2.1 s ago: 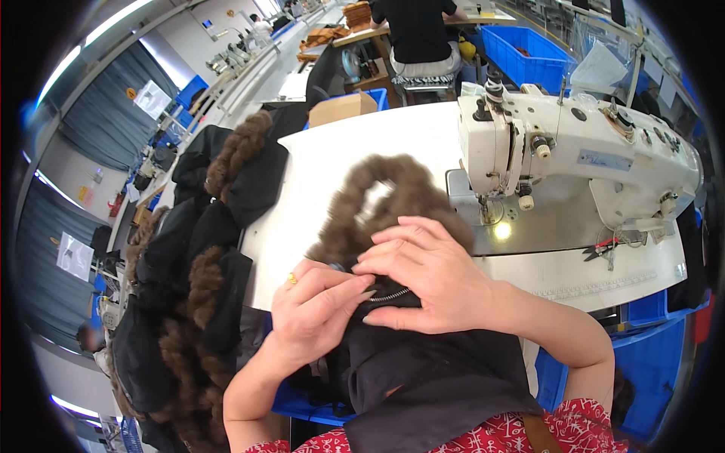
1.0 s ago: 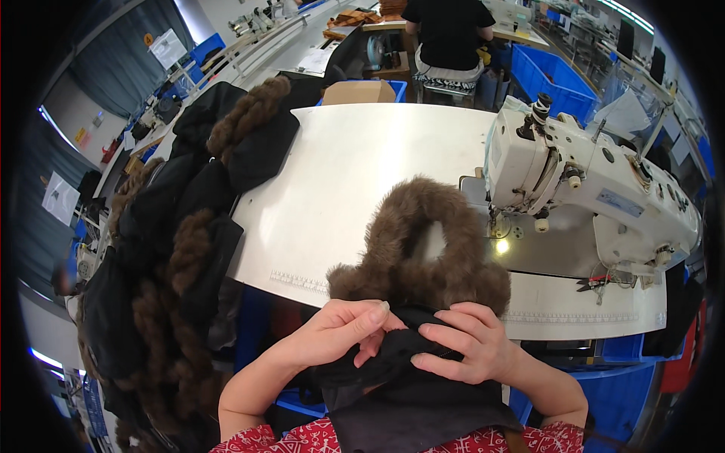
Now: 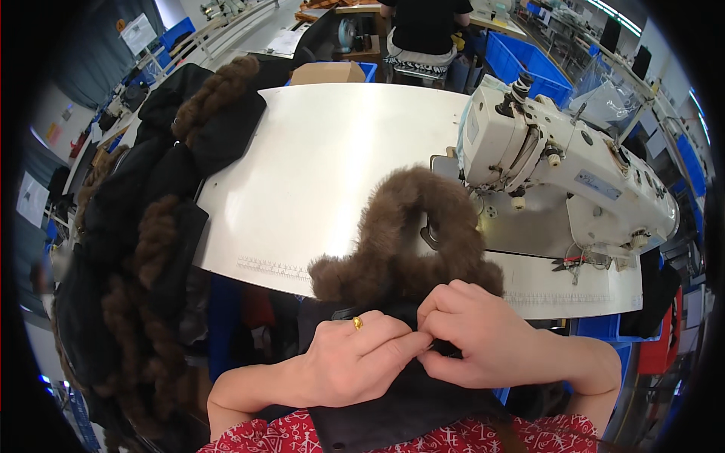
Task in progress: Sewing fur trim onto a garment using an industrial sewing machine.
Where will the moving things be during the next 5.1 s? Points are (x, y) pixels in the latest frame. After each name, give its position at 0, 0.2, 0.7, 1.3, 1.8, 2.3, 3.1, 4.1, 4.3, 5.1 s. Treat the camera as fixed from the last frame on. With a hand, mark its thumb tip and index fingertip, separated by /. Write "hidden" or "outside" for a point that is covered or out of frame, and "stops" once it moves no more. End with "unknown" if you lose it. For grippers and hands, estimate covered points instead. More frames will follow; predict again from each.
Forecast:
black garment piece with brown fur trim: (408, 283) (411, 291) (438, 331) (429, 352) (443, 347) (434, 343) (431, 338) (426, 337) stops
left hand: (405, 345)/(422, 333) (410, 359)/(423, 346) (415, 397)/(421, 383) (386, 412)/(397, 390) (412, 421)/(428, 398) (395, 412)/(407, 395) (406, 421)/(407, 398) (398, 414)/(398, 403) (395, 411)/(395, 405) (395, 402)/(404, 391)
right hand: (422, 360)/(432, 341) (414, 372)/(426, 356) (418, 401)/(434, 398) (446, 384)/(447, 398) (426, 424)/(461, 427) (454, 372)/(470, 397) (434, 419)/(432, 407) (431, 415)/(438, 409) (433, 407)/(437, 405) (434, 404)/(434, 398)

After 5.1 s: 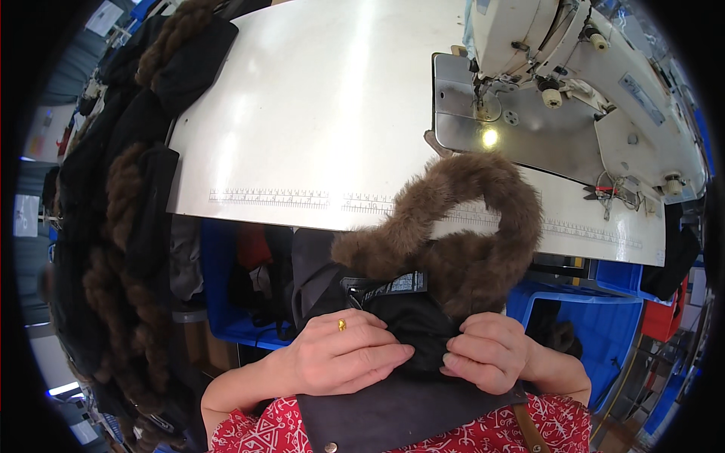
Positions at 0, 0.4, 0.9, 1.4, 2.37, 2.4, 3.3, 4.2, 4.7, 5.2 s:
black garment piece with brown fur trim: (435, 272) (436, 271) (436, 268) (438, 268) (426, 257) (425, 257) (228, 172) (364, 64) (361, 78) (332, 53)
left hand: (398, 357)/(408, 346) (390, 355)/(414, 338) (400, 353)/(412, 338) (392, 359)/(407, 351) (395, 350)/(402, 333) (395, 352)/(402, 335) (157, 332)/(123, 326) (403, 163)/(419, 146) (443, 166)/(451, 143) (429, 158)/(449, 133)
right hand: (446, 359)/(446, 355) (440, 356)/(436, 342) (438, 356)/(434, 336) (438, 353)/(430, 338) (426, 348)/(421, 336) (426, 349)/(421, 337) (191, 311)/(161, 294) (444, 148)/(439, 141) (475, 165)/(458, 139) (477, 172)/(471, 161)

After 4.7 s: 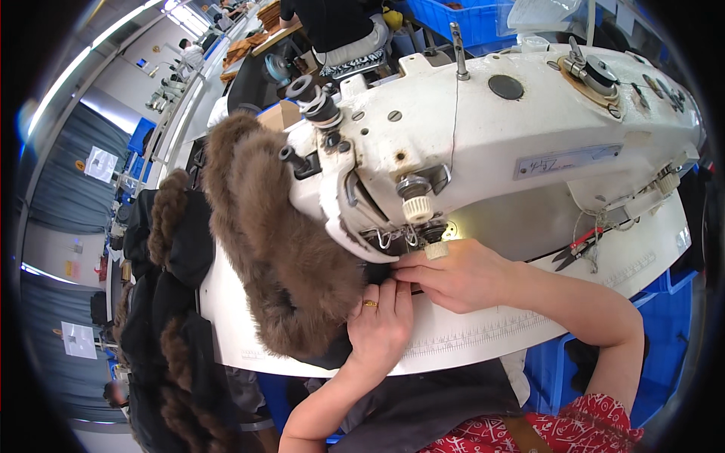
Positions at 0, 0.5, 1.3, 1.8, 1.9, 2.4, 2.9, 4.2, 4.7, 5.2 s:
black garment piece with brown fur trim: (300, 260) (270, 249) (288, 268) (280, 271) (281, 269) (314, 298) (318, 326) (294, 271) (294, 274) (289, 275)
left hand: (398, 302)/(398, 280) (360, 328)/(371, 299) (382, 264)/(392, 240) (385, 250)/(388, 228) (382, 245)/(384, 224) (372, 218)/(372, 203) (376, 257)/(370, 231) (397, 262)/(383, 258) (384, 261)/(380, 253) (390, 265)/(398, 258)
right hand: (427, 289)/(401, 275) (434, 292)/(425, 284) (439, 302)/(428, 295) (445, 297)/(441, 291) (446, 296)/(444, 289) (449, 280)/(452, 278) (444, 277)/(434, 264) (443, 269)/(436, 260) (433, 283)/(416, 272) (430, 284)/(410, 269)

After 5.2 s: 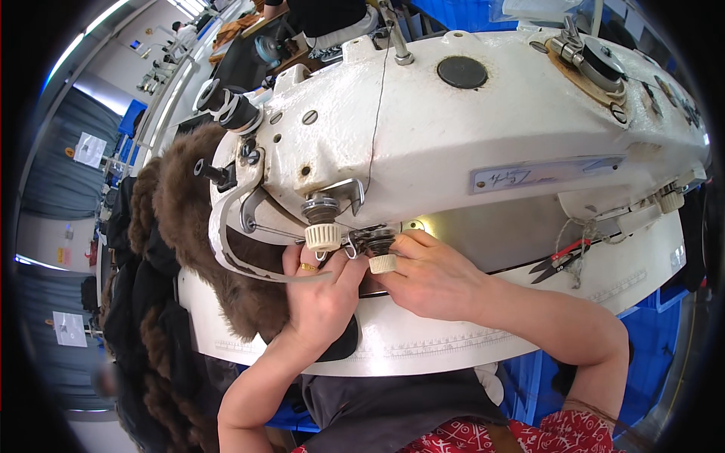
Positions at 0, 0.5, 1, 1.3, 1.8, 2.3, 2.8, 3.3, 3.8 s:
black garment piece with brown fur trim: (249, 272) (257, 271) (247, 279) (246, 280) (258, 267) (253, 243) (262, 241) (244, 250) (240, 265)
left hand: (353, 264)/(361, 257) (354, 255)/(354, 255) (351, 253)/(355, 251) (347, 252)/(349, 252) (362, 266)/(361, 278) (374, 274)/(377, 276) (346, 333)/(361, 318) (333, 294)/(351, 271) (340, 299)/(351, 282)
right hand: (396, 285)/(375, 268) (386, 291)/(370, 271) (388, 291)/(375, 274) (387, 290)/(374, 273) (393, 277)/(384, 267) (399, 270)/(403, 260) (406, 281)/(400, 275) (417, 300)/(417, 295) (420, 294)/(421, 293)

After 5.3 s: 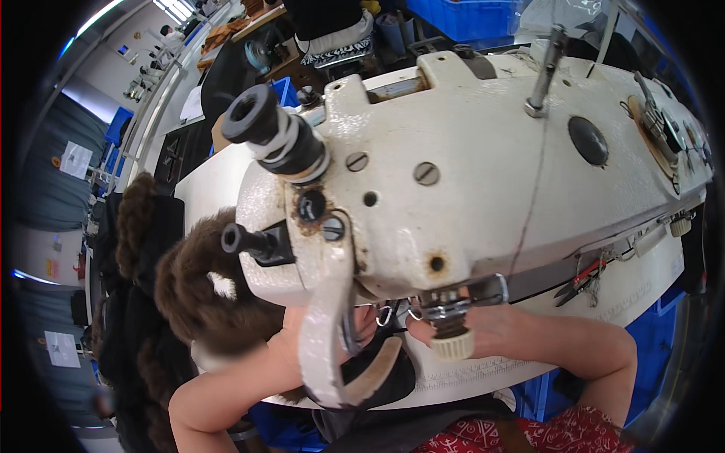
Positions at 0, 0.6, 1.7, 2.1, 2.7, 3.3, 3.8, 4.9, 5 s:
black garment piece with brown fur trim: (258, 317) (259, 346) (264, 353) (263, 341) (267, 344) (268, 332) (282, 325) (284, 305) (283, 305)
left hand: (366, 319)/(367, 299) (375, 299)/(366, 292) (370, 293)/(369, 286) (364, 291)/(364, 284) (367, 290)/(360, 283) (375, 286)/(375, 284) (392, 295)/(392, 287) (384, 323)/(373, 315) (385, 321)/(373, 314)
right hand: (422, 330)/(421, 321) (420, 329)/(420, 317) (415, 327)/(414, 314) (426, 316)/(425, 303) (421, 329)/(412, 312) (424, 325)/(418, 309) (425, 299)/(417, 285) (445, 322)/(432, 316) (447, 316)/(436, 311)

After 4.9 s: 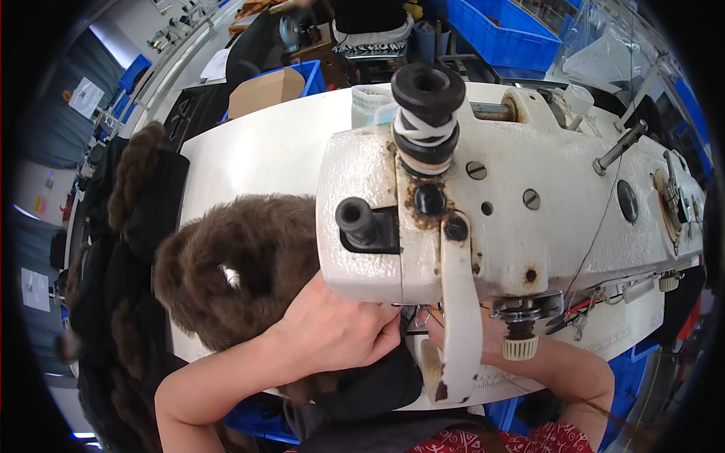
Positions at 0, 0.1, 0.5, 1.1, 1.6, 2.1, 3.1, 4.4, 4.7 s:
black garment piece with brown fur trim: (283, 289) (283, 289) (285, 285) (284, 296) (280, 309) (284, 303) (283, 283) (296, 261) (300, 251)
left hand: (388, 324)/(377, 314) (390, 322)/(377, 313) (390, 316)/(385, 300) (391, 326)/(391, 306) (402, 319)/(394, 307) (404, 320)/(392, 313) (387, 309)/(390, 290) (379, 427)/(375, 423) (357, 370)/(338, 370)
right hand: (438, 332)/(426, 324) (441, 327)/(431, 320) (436, 327)/(442, 328) (430, 325)/(416, 318) (431, 325)/(428, 315) (436, 341)/(426, 323) (436, 320)/(431, 315) (379, 298)/(377, 265) (378, 311)/(385, 282)

